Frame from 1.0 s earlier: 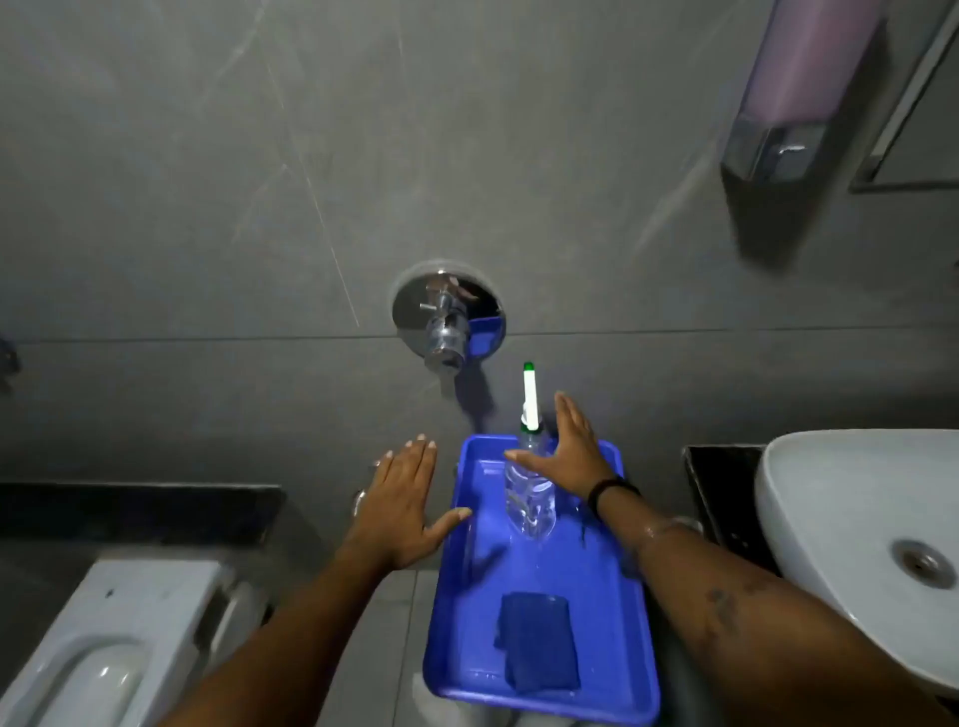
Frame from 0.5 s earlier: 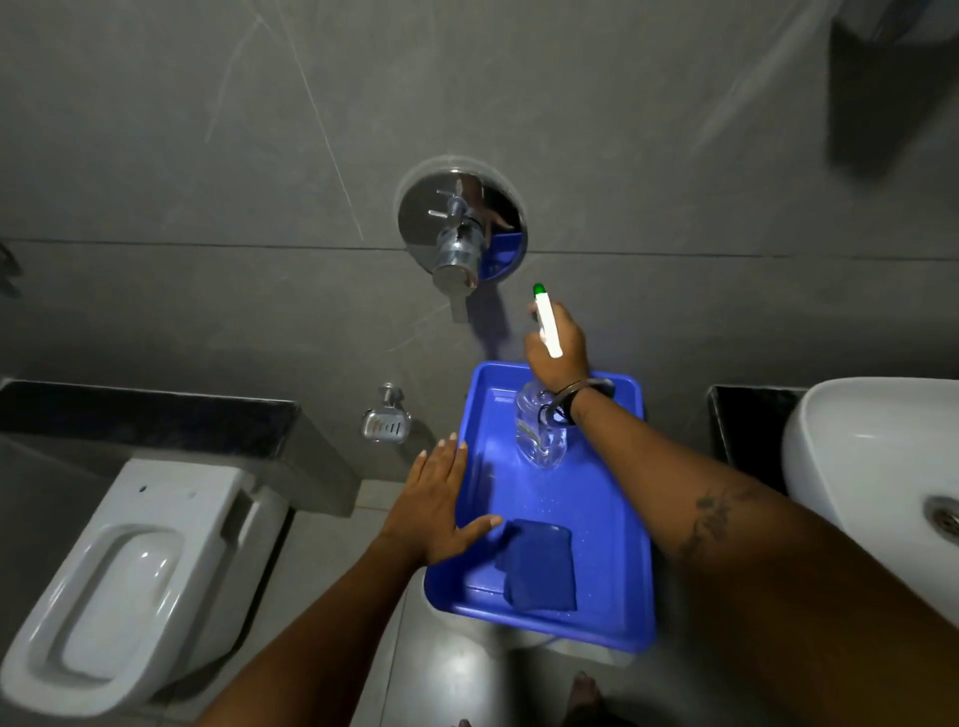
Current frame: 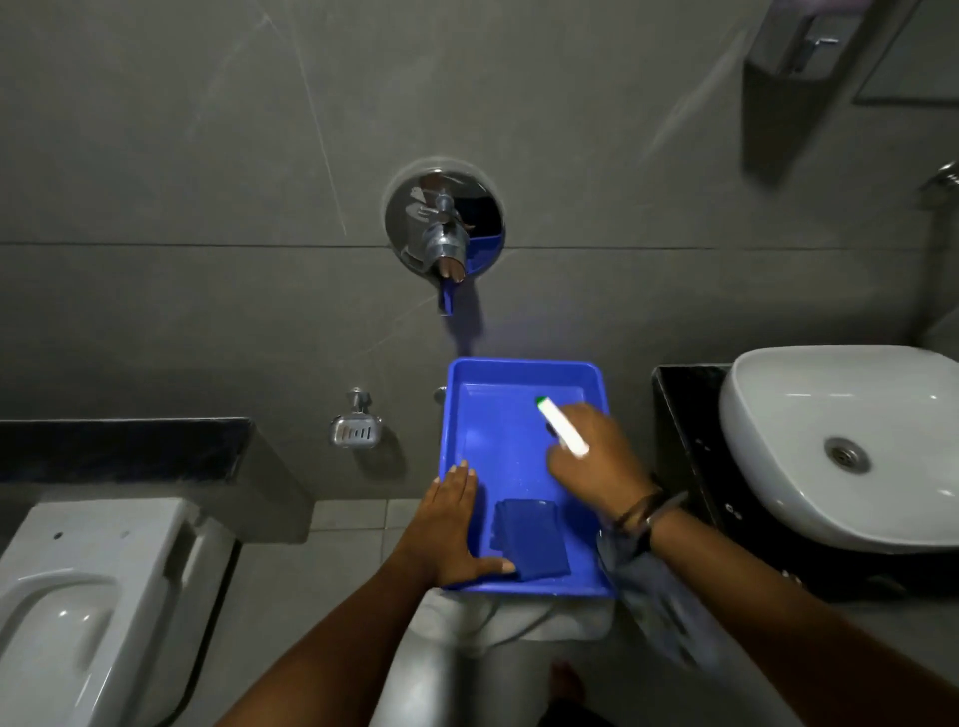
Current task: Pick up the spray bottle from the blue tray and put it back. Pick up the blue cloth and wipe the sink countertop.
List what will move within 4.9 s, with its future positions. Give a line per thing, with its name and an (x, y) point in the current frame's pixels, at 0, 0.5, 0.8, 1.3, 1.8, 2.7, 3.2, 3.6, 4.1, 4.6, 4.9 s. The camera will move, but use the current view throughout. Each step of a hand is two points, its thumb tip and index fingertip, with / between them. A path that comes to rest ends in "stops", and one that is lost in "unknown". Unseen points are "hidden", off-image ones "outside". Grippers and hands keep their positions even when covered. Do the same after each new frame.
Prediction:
clear spray bottle with white and green trigger: (635, 573) (634, 675) (642, 676) (651, 686) (642, 626) (530, 401) stops
folded blue cloth: (530, 538) (530, 538) (530, 538) (530, 538) (530, 538) (530, 538) (535, 540) (647, 501) (771, 558) (788, 575) (747, 540)
left hand: (513, 564)/(470, 468) (505, 592)/(450, 486) (507, 592)/(450, 485) (508, 593)/(451, 485) (511, 593)/(450, 484) (512, 499)/(482, 484) (528, 530)/(519, 528) (645, 492)/(646, 483) (819, 614)/(787, 553) (904, 667)/(799, 560) (829, 623)/(748, 516)
right hand: (561, 448)/(560, 440) (556, 573)/(567, 567) (549, 561)/(567, 563) (559, 564)/(572, 560) (571, 498)/(570, 498) (512, 386)/(548, 353) (542, 527)/(553, 513) (654, 477)/(665, 471) (895, 479)/(900, 487) (884, 491)/(880, 470) (878, 491)/(879, 469)

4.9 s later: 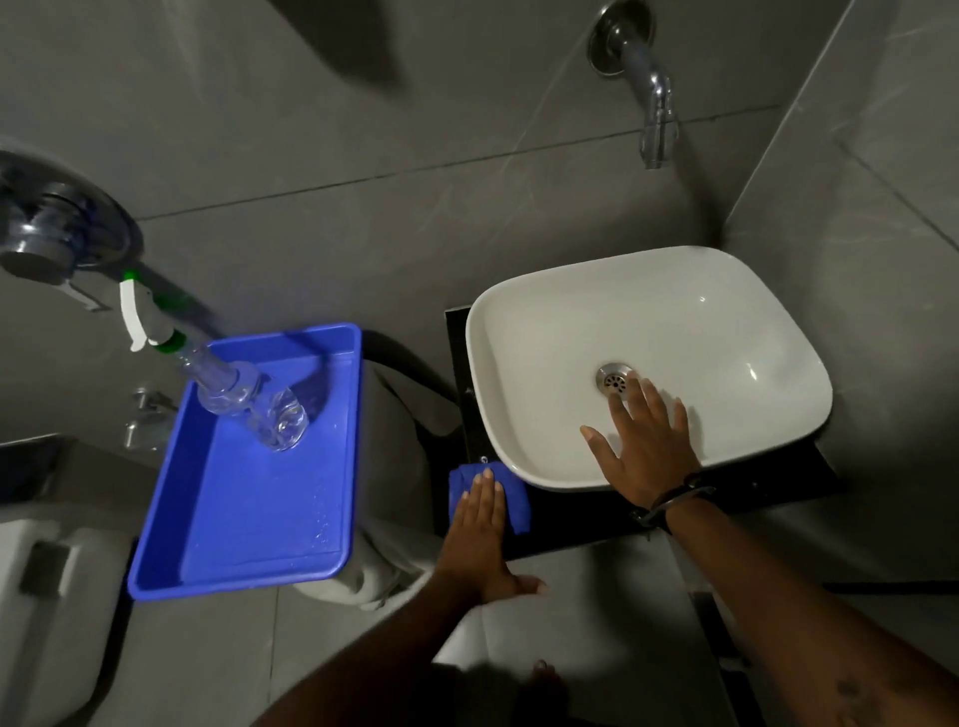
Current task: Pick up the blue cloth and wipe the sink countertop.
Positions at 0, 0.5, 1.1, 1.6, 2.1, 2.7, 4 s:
folded blue cloth: (489, 498) (456, 358) (457, 383) (509, 522) (494, 527) (772, 485) (257, 510)
left hand: (542, 577)/(492, 472) (465, 428)/(470, 346) (475, 465)/(477, 369) (551, 627)/(523, 497) (552, 426)/(507, 363) (572, 422)/(512, 363) (253, 524)/(219, 537)
right hand: (589, 433)/(614, 403) (593, 428)/(619, 404) (595, 424)/(622, 406) (606, 443)/(625, 407) (473, 590)/(497, 527) (730, 516)/(757, 479) (262, 519)/(273, 517)

